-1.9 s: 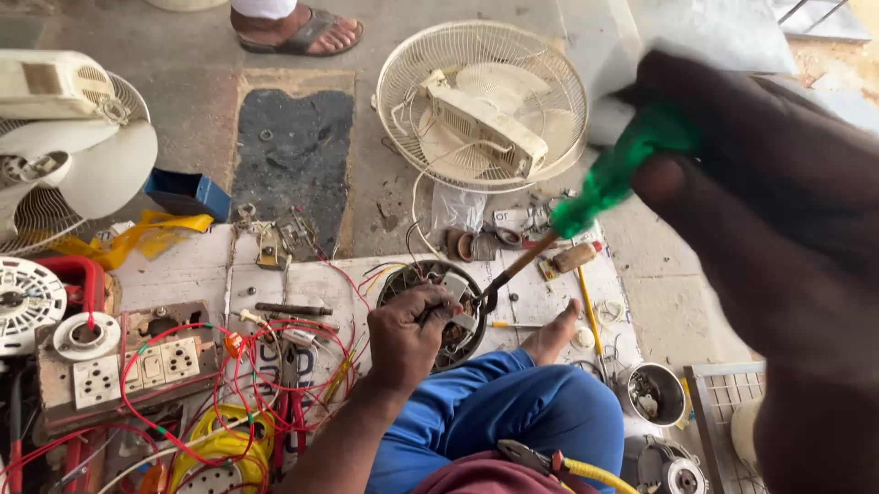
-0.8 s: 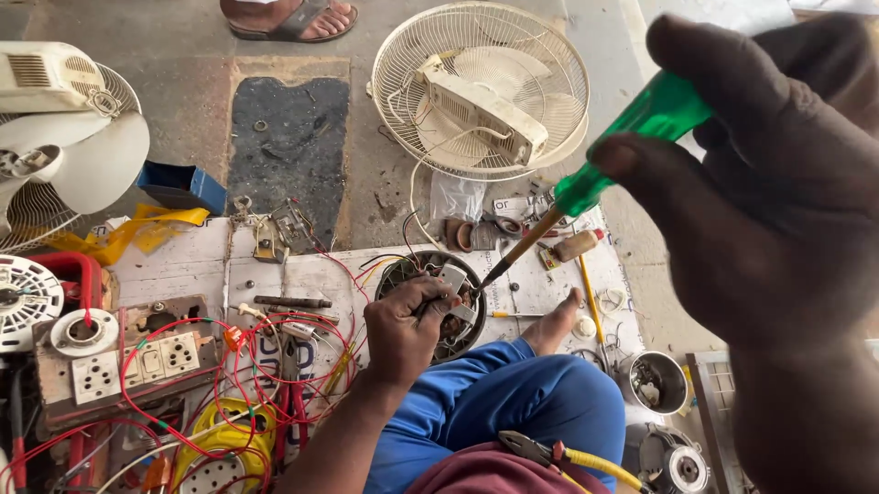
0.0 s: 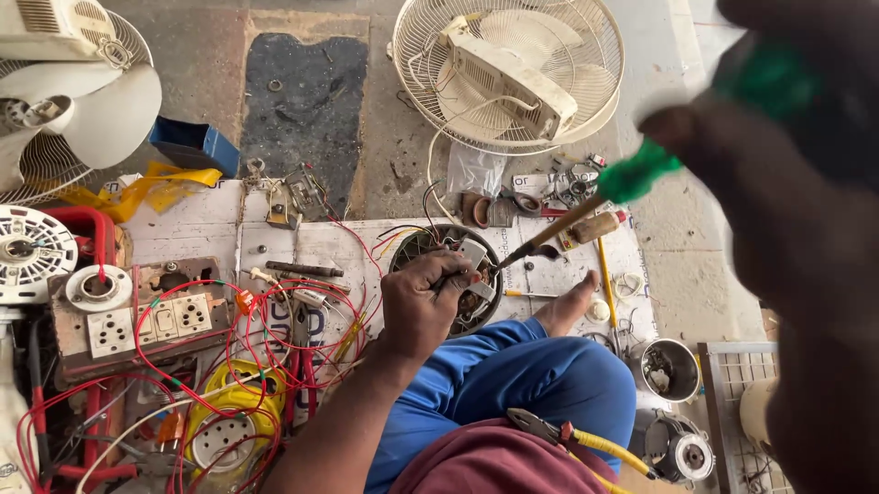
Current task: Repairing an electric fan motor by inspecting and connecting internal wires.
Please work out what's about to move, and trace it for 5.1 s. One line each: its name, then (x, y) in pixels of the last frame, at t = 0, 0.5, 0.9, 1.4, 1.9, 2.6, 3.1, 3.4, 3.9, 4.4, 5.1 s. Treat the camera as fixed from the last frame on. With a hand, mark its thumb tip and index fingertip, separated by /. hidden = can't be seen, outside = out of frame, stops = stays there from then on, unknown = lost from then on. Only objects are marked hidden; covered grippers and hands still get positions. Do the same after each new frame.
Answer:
green-handled screwdriver: (593, 202) (584, 225) (603, 200) (601, 195) (581, 237) (585, 201) (608, 190) (605, 190) (590, 215) (595, 199) (609, 194)
left hand: (473, 274)/(465, 263) (474, 276)/(470, 266) (487, 306)/(477, 264) (484, 299)/(471, 262) (514, 303)/(493, 250) (519, 274)/(511, 252) stops
right hand: (690, 158)/(718, 80) (710, 165)/(689, 129) (759, 118)/(711, 73) (702, 164)/(675, 128) (710, 197)/(719, 104) (667, 141)/(721, 22) (702, 123)/(739, 36) (695, 130)/(738, 29) (688, 170)/(725, 56) (652, 131)/(728, 13) (656, 152)/(729, 29)

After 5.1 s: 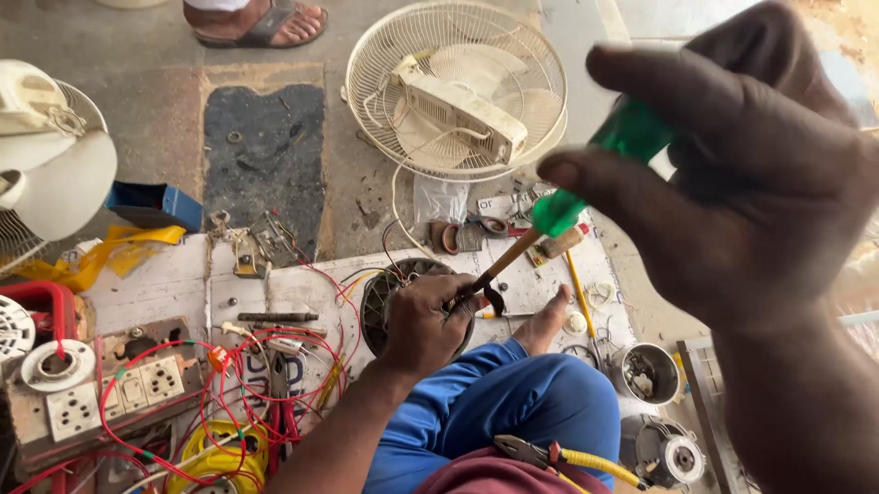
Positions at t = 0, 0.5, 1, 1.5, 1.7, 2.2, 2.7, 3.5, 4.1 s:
green-handled screwdriver: (532, 236) (511, 263) (511, 251) (513, 244) (523, 240) (520, 226) (527, 219) (550, 258) (528, 218)
left hand: (484, 299)/(477, 284) (487, 304)/(473, 288) (488, 302)/(475, 289) (488, 301)/(477, 284) (487, 299)/(475, 285) (476, 290)/(473, 285) (482, 292)/(479, 286) (494, 307)/(488, 300) (494, 283)/(487, 284)
right hand: (569, 192)/(610, 79) (598, 206)/(588, 92) (611, 172)/(604, 72) (561, 185)/(578, 57) (597, 173)/(617, 102) (559, 149)/(570, 105) (575, 155)/(586, 121) (659, 246)/(628, 192) (556, 154)/(577, 128)

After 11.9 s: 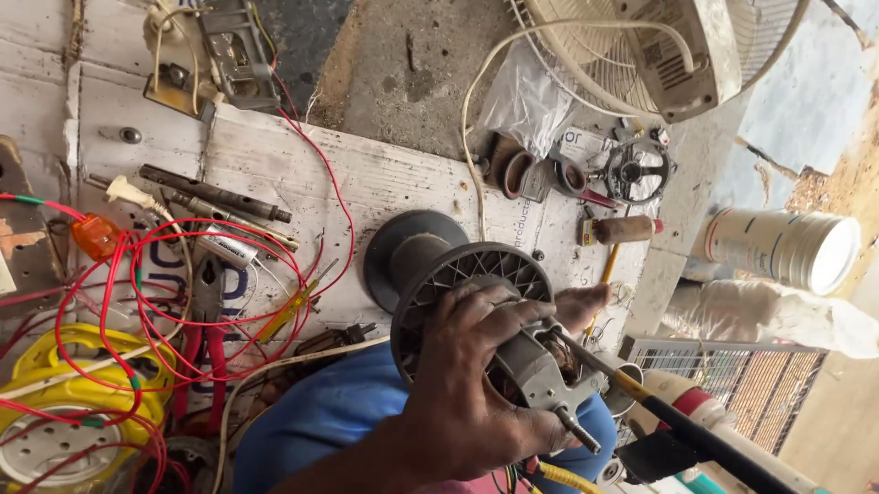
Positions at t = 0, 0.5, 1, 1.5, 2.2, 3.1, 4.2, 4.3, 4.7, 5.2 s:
green-handled screwdriver: hidden hidden hidden (525, 359) (613, 481) stops
metal fan motor: (529, 368) (502, 397) (538, 397) (491, 367) (512, 390) (510, 411) outside outside (537, 468) outside
yellow-handled pliers: (536, 469) (536, 469) (536, 469) (536, 469) (536, 469) (536, 469) (505, 421) (533, 414) (694, 483) (541, 394)
left hand: (558, 434)/(544, 311) (544, 419)/(486, 340) (531, 430)/(519, 337) (502, 426)/(456, 333) (528, 484)/(506, 396) (507, 465)/(493, 387) outside/(568, 449) (475, 489)/(568, 447) (462, 467)/(552, 411) outside/(613, 453)

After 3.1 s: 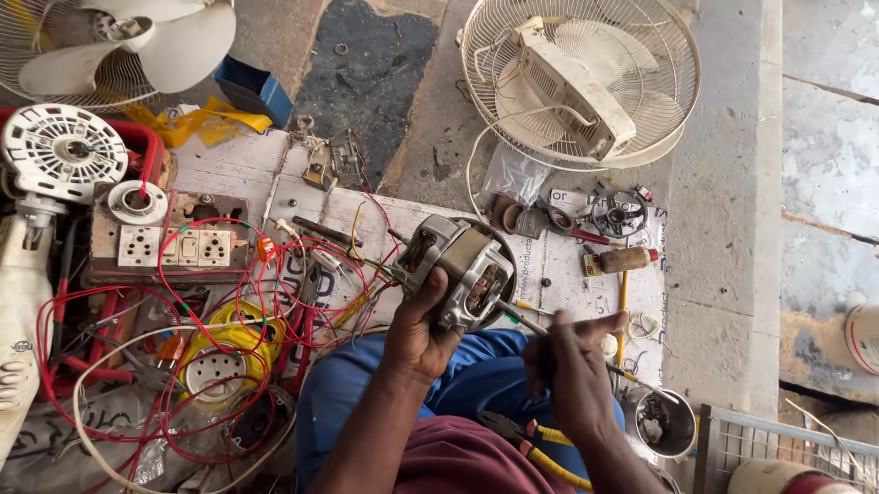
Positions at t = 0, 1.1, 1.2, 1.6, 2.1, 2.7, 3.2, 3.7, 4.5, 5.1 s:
metal fan motor: (456, 272) (459, 291) (456, 289) (459, 283) (460, 281) (450, 271) (462, 278) (451, 269) (453, 271) (448, 257)
yellow-handled pliers: (529, 438) (550, 427) (571, 411) (633, 356) (537, 341) (687, 345) (597, 426) (528, 409) stops
left hand: (437, 274)/(442, 253) (408, 262)/(458, 247) (405, 257)/(457, 244) (406, 260)/(463, 248) (411, 247)/(472, 235) (414, 250)/(440, 238) (437, 259)/(443, 243) (453, 277)/(438, 249) (457, 282)/(440, 253) (451, 269)/(435, 246)
right hand: (564, 318)/(532, 345) (576, 450)/(568, 406) (594, 453)/(589, 383) (583, 389)/(624, 316) (534, 383)/(545, 321) (603, 359)/(644, 311) (600, 399)/(604, 361) (532, 324)/(531, 319) (535, 327)/(514, 345) (520, 317)/(522, 302)

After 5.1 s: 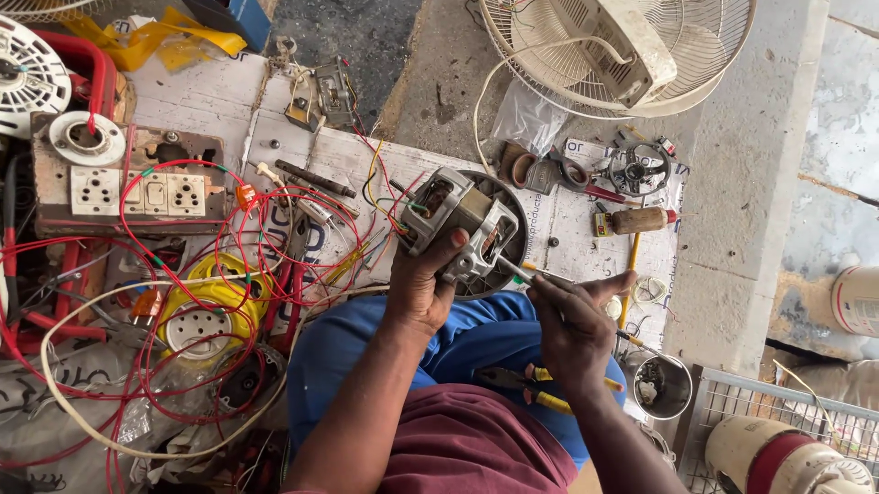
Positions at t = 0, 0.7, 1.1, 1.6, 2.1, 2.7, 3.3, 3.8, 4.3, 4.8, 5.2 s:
metal fan motor: (457, 225) (445, 231) (450, 242) (475, 256) (489, 256) (452, 234) (455, 233) (454, 228) (559, 265) (496, 286) (476, 261)
yellow-handled pliers: (530, 383) (530, 383) (530, 383) (656, 370) (582, 328) (538, 429) (538, 429) (538, 429) (538, 429) (538, 429) (540, 399)
left hand: (461, 240)/(442, 210) (424, 222)/(433, 204) (442, 257)/(430, 209) (484, 319)/(416, 180) (499, 323)/(427, 183) (464, 266)/(443, 205) (451, 252)/(444, 222) (451, 247)/(441, 209) (550, 352)/(506, 255) (454, 244)/(511, 242) (425, 233)/(470, 212)
right hand: (535, 296)/(537, 279) (520, 297)/(515, 304) (541, 393)/(543, 335) (630, 415)/(621, 346) (575, 370)/(587, 326) (567, 348)/(566, 314) (551, 302)/(533, 332) (531, 307)/(526, 294) (587, 294)/(556, 245) (561, 273)/(542, 231) (531, 410)/(532, 366)

